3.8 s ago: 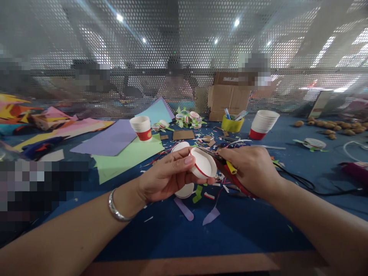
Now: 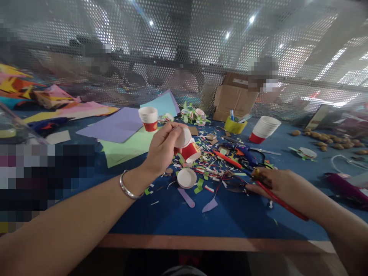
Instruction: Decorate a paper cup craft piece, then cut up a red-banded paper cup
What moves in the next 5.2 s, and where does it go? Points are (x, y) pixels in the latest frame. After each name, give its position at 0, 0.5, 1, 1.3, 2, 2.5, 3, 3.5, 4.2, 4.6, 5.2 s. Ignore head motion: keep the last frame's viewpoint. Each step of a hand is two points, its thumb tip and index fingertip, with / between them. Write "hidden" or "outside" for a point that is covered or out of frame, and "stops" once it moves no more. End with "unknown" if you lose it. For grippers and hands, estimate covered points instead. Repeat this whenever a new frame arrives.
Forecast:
red and yellow scissors: (260, 184) (262, 182) (263, 180) (261, 184) (250, 182) stops
white paper cup base: (183, 137) (185, 139) (187, 140) (185, 138) (170, 127) (173, 129) (175, 131) (177, 133) (183, 138) (186, 146) (188, 146)
cut red-banded paper cup: (189, 151) (189, 151) (189, 151) (189, 151) (185, 148) (190, 148) (220, 119) (272, 109) (268, 120) (262, 125) (265, 125)
left hand: (181, 127)/(187, 131) (185, 129)/(190, 133) (186, 130)/(192, 134) (184, 128)/(190, 133) (165, 118)/(172, 120) (168, 120)/(175, 122) (170, 122)/(177, 125) (173, 123)/(179, 126) (182, 128)/(187, 134) (187, 136)/(194, 138) (188, 142)/(191, 135)

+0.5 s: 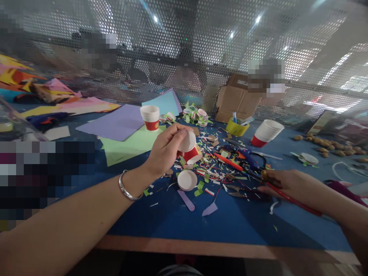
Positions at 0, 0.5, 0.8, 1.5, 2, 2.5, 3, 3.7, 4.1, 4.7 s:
red and yellow scissors: (263, 187) (264, 185) (262, 189) (252, 188) stops
white paper cup base: (187, 141) (190, 142) (188, 140) (173, 128) (176, 130) (177, 132) (179, 134) (186, 139) (188, 147) (189, 147)
cut red-banded paper cup: (192, 155) (192, 155) (192, 155) (188, 151) (192, 150) (225, 122) (276, 113) (272, 124) (266, 129) (269, 130)
left hand: (188, 130)/(193, 135) (189, 132)/(195, 136) (187, 129)/(193, 134) (168, 118)/(175, 121) (171, 120)/(178, 123) (173, 122)/(180, 126) (176, 124)/(182, 127) (185, 129)/(189, 135) (190, 137)/(196, 139) (190, 143)/(193, 136)

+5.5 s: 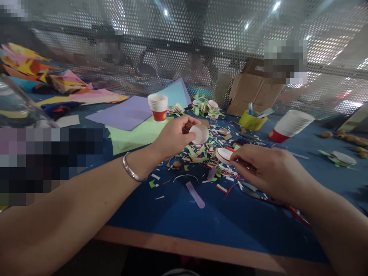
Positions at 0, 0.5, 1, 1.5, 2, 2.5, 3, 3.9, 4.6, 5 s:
white paper cup base: (199, 134) (194, 142) (201, 175) stops
white paper cup base: (226, 156) (224, 165) stops
small brown cardboard piece: (178, 121) (178, 121) (178, 121) (178, 121) (178, 121) (178, 121) hidden hidden (206, 131) (202, 126)
light green paper scrap: hidden hidden hidden hidden (245, 138) (273, 116) (279, 126) (260, 140) hidden hidden
left hand: (196, 136)/(200, 126) (194, 134)/(193, 140) (206, 164)/(207, 166) (207, 166)/(206, 168) (204, 128)/(206, 129) (173, 100)/(174, 100) (182, 121)/(181, 123) (183, 121)/(181, 115) (207, 130)/(204, 131) (203, 128)/(202, 126)
right hand: (235, 163)/(234, 164) (253, 138)/(251, 138) (261, 139)/(261, 141) (245, 149)/(245, 150) (257, 138)/(256, 143) (284, 122)/(283, 127) (282, 118)/(278, 123) (269, 126)/(266, 130) (263, 149)/(269, 157) (289, 191)/(283, 187)

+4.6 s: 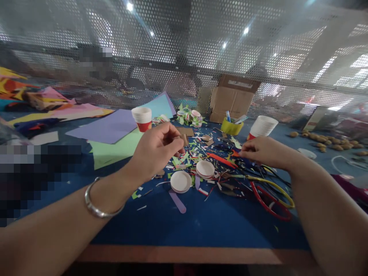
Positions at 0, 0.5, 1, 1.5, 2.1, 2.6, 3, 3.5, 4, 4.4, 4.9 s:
red and yellow scissors: (253, 185) (253, 185) (255, 189) (264, 189) (234, 185) (229, 189) (230, 191) (232, 192) (235, 188) (232, 191) (234, 193)
small brown cardboard piece: (183, 140) (177, 137) (183, 145) (186, 150) (200, 161) (208, 175) (209, 177) (208, 178) (201, 168) (208, 174) (208, 175)
left hand: (183, 139)/(181, 141) (178, 138)/(178, 136) (186, 147)/(185, 146) (191, 151)/(186, 151) (202, 164)/(194, 163) (212, 178)/(202, 176) (216, 179)/(203, 178) (219, 181)/(205, 180) (212, 173)/(204, 173) (213, 179)/(212, 184) (215, 175)/(211, 186)
right hand: (239, 152)/(245, 159) (261, 188)/(258, 185) (262, 190)/(260, 185) (254, 192)/(258, 179) (218, 199)/(217, 176) (212, 201)/(215, 185) (213, 199)/(216, 186) (215, 194)/(219, 196) (216, 190)/(228, 195) (214, 197)/(217, 191) (216, 193)/(226, 201)

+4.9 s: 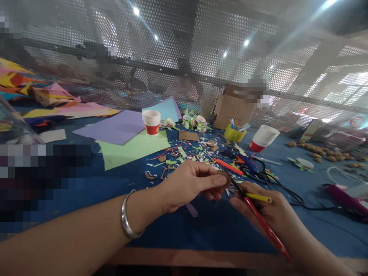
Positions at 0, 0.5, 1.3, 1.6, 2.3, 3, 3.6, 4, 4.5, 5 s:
red and yellow scissors: (246, 198) (246, 195) (245, 201) (246, 200) (246, 202) (246, 201) (249, 203) (252, 201) (246, 204) (247, 206)
small brown cardboard piece: (224, 179) (218, 173) (222, 182) (223, 180) (220, 176) (223, 180) (225, 183) (226, 179) (223, 184) (224, 185)
left hand: (231, 180)/(227, 190) (229, 178)/(226, 180) (233, 188)/(224, 195) (235, 184)/(224, 186) (235, 179)/(225, 184) (232, 185)/(227, 191) (234, 190)/(225, 195) (233, 184)/(227, 191) (233, 189)/(228, 196) (233, 191)/(228, 199)
right hand: (230, 197)/(239, 205) (229, 195)/(239, 201) (228, 205)/(226, 194) (230, 199)/(239, 209) (230, 199)/(238, 210) (231, 209)/(234, 203) (231, 199)/(227, 200) (233, 197)/(244, 209) (229, 211)/(230, 202) (230, 205)/(236, 212)

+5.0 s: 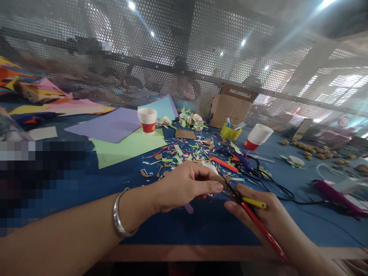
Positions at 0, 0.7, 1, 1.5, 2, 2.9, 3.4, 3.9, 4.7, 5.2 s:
red and yellow scissors: (241, 202) (245, 197) (247, 203) (248, 209) (243, 196) stops
white paper cup base: hidden hidden hidden (188, 183) (188, 183) (188, 179) (194, 158) (196, 164) (201, 163) (204, 158)
white paper cup base: (211, 169) (211, 169) (211, 169) (211, 169) (211, 169) (212, 153) (220, 144) (206, 159) (207, 164) (209, 167)
small brown cardboard piece: (218, 182) (218, 179) (212, 173) (201, 161) (203, 164) (207, 199) stops
left hand: (227, 187)/(222, 195) (219, 179)/(222, 184) (214, 171)/(213, 174) (203, 164)/(202, 164) (196, 164)/(205, 164) (188, 198)/(188, 171) (189, 172)/(190, 155) (196, 182)/(197, 159) (201, 169)/(200, 159) (206, 171)/(206, 155)
right hand: (225, 201)/(230, 208) (231, 195)/(242, 204) (237, 206)/(242, 205) (254, 206)/(237, 193) (212, 166)/(211, 169) (218, 155)/(218, 160) (228, 141)/(234, 150) (215, 171)/(212, 173) (212, 173)/(208, 172) (214, 163)/(211, 161)

